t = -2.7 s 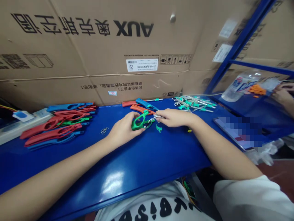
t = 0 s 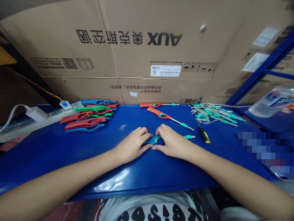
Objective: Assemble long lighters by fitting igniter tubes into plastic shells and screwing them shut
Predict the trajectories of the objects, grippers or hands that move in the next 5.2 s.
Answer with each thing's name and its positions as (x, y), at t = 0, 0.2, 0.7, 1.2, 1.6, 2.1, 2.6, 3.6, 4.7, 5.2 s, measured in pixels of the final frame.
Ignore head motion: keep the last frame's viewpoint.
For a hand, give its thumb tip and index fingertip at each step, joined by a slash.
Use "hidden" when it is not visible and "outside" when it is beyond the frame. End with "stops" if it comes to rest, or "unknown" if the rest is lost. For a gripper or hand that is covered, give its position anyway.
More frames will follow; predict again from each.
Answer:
blue lighter shell half: (153, 141) (153, 141) (156, 143) (157, 134) (142, 118) (150, 135) (136, 114) (157, 134) (91, 102) (90, 105)
orange lighter shell half: (158, 113) (158, 113) (158, 113) (158, 113) (158, 113) (158, 113) (158, 113) (158, 113) (156, 133) (159, 134)
igniter tube with teal fittings: (186, 137) (186, 136) (183, 137) (180, 138) (162, 130) (164, 127) (174, 112) (211, 105) hidden hidden
left hand: (152, 145)/(154, 138) (154, 145)/(156, 138) (157, 149)/(159, 140) (156, 141)/(156, 135) (145, 126)/(144, 124) (150, 136)/(149, 137) (146, 123)/(143, 122) (150, 142)/(157, 135) (105, 99)/(103, 94) (160, 141)/(161, 134)
right hand: (154, 148)/(156, 139) (156, 148)/(158, 139) (158, 152)/(161, 143) (164, 134)/(164, 135) (160, 130)/(163, 132) (163, 127)/(163, 130) (169, 112)/(171, 116) (209, 106)/(212, 109) (168, 138)/(164, 130) (160, 144)/(164, 135)

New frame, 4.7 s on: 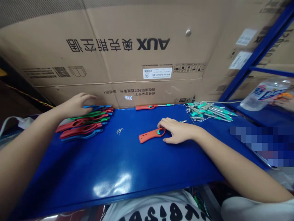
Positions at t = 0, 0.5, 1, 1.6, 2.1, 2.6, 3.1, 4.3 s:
orange lighter shell half: (152, 134) (155, 135) (154, 135) (154, 134) (151, 128) (139, 120) (149, 131) (142, 126)
igniter tube with teal fittings: (177, 123) hidden hidden hidden (167, 124) (163, 127) (165, 127) (158, 126)
left hand: (99, 104)/(97, 99) (157, 142)/(157, 135) (156, 140)/(157, 133) (156, 140)/(156, 133) (154, 131)/(154, 127) (146, 128)/(145, 120) (149, 133)/(151, 132) (158, 126)/(156, 128)
right hand: (165, 138)/(160, 131) (157, 144)/(160, 135) (157, 143)/(160, 132) (157, 142)/(161, 132) (159, 125)/(160, 126) (161, 123)/(161, 127) (164, 121)/(159, 123) (153, 130)/(158, 127)

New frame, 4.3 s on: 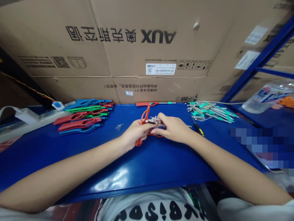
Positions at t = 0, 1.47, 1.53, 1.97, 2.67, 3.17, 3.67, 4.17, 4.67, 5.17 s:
orange lighter shell half: (143, 123) (154, 134) (152, 133) (132, 126) (81, 114) (77, 118) stops
orange lighter shell half: (154, 133) (155, 137) (153, 136) (133, 129) hidden hidden hidden hidden hidden hidden
red lighter shell half: (147, 104) (147, 104) (147, 104) (147, 104) (145, 120) (147, 140) (149, 138) (150, 138) (150, 139) (149, 131)
igniter tube with teal fittings: (159, 123) (206, 104) (206, 103) hidden hidden hidden hidden hidden hidden hidden
igniter tube with teal fittings: (167, 103) (167, 103) (167, 103) (167, 103) (168, 118) hidden hidden hidden hidden (166, 128)
left hand: (158, 123)/(157, 126) (150, 140)/(156, 133) (149, 139)/(155, 133) (123, 131)/(135, 127) (81, 116)/(88, 111) (148, 144)/(151, 140) (149, 143)/(152, 135) (150, 143)/(150, 136) (151, 144)/(152, 137) (149, 138)/(150, 132)
right hand: (154, 128)/(159, 124) (209, 104)/(204, 103) (209, 104)/(204, 103) (190, 101)/(185, 96) (154, 123)/(156, 121) (153, 147)/(155, 139) (155, 145)/(157, 136) (156, 143)/(158, 137) (154, 144)/(159, 137) (154, 133)/(158, 134)

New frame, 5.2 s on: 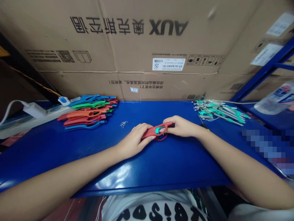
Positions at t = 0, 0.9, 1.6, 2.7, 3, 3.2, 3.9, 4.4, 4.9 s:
red lighter shell half: (155, 130) (150, 133) (140, 117) (152, 141) (150, 140) (149, 140) (152, 135) (150, 132) hidden
red lighter shell half: (158, 137) (158, 137) (158, 137) (151, 142) (150, 142) (150, 142) (153, 136) (151, 133) hidden
igniter tube with teal fittings: (174, 128) (165, 126) (158, 122) (221, 103) hidden hidden hidden hidden hidden
left hand: (155, 137)/(155, 131) (150, 135)/(151, 135) (154, 119)/(152, 122) (139, 144)/(151, 140) unknown
right hand: (160, 132)/(164, 133) (161, 127)/(162, 131) (159, 124)/(160, 128) (220, 99)/(221, 103) (218, 94)/(220, 94) (184, 104)/(180, 103) (167, 132)/(168, 131) (167, 137)/(159, 123) (166, 131)/(159, 123)

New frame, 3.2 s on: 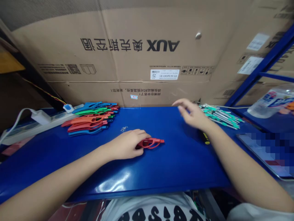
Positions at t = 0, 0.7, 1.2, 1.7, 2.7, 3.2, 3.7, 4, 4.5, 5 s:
orange lighter shell half: (85, 120) (85, 120) (85, 120) (85, 120) (90, 115) (148, 148) (153, 134) (161, 125) (152, 152) (153, 147)
orange lighter shell half: hidden hidden hidden hidden hidden (149, 153) (146, 140) (147, 140) (150, 135) (150, 137)
red lighter shell half: (148, 142) (151, 138) (149, 135) hidden (96, 106) stops
red lighter shell half: (149, 145) (152, 140) (150, 137) hidden hidden hidden hidden hidden hidden hidden
left hand: (142, 149)/(150, 143) (143, 145)/(149, 136) (139, 139)/(144, 133) unknown
right hand: (180, 110)/(176, 109) (165, 136)/(166, 135) (165, 141)/(157, 127) (164, 135)/(157, 128) (165, 131)/(158, 130) (163, 150)/(157, 147) (169, 132)/(170, 132) (175, 123)/(183, 129) (167, 147)/(180, 145) (163, 144)/(160, 142)

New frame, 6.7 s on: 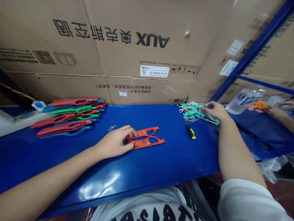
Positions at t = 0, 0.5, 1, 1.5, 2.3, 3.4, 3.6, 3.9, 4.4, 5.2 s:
igniter tube with teal fittings: (202, 107) (197, 102) (196, 103) (196, 104) (186, 104) (193, 101) (193, 100) (193, 102) (195, 102) (194, 97)
left hand: (133, 142)/(135, 139) (133, 142)/(135, 139) (133, 142)/(135, 139) (133, 142)/(135, 139) (168, 111)/(170, 108) (192, 98)/(190, 97) (192, 99)/(190, 97) unknown
right hand: (204, 107)/(206, 108) (201, 104)/(203, 104) (194, 104)/(196, 103) (196, 103)/(197, 108) (184, 104)/(186, 104) (195, 100)/(194, 100) (194, 100)/(193, 100) (194, 103)/(193, 103) (197, 102)/(198, 104) (198, 96)/(198, 101)

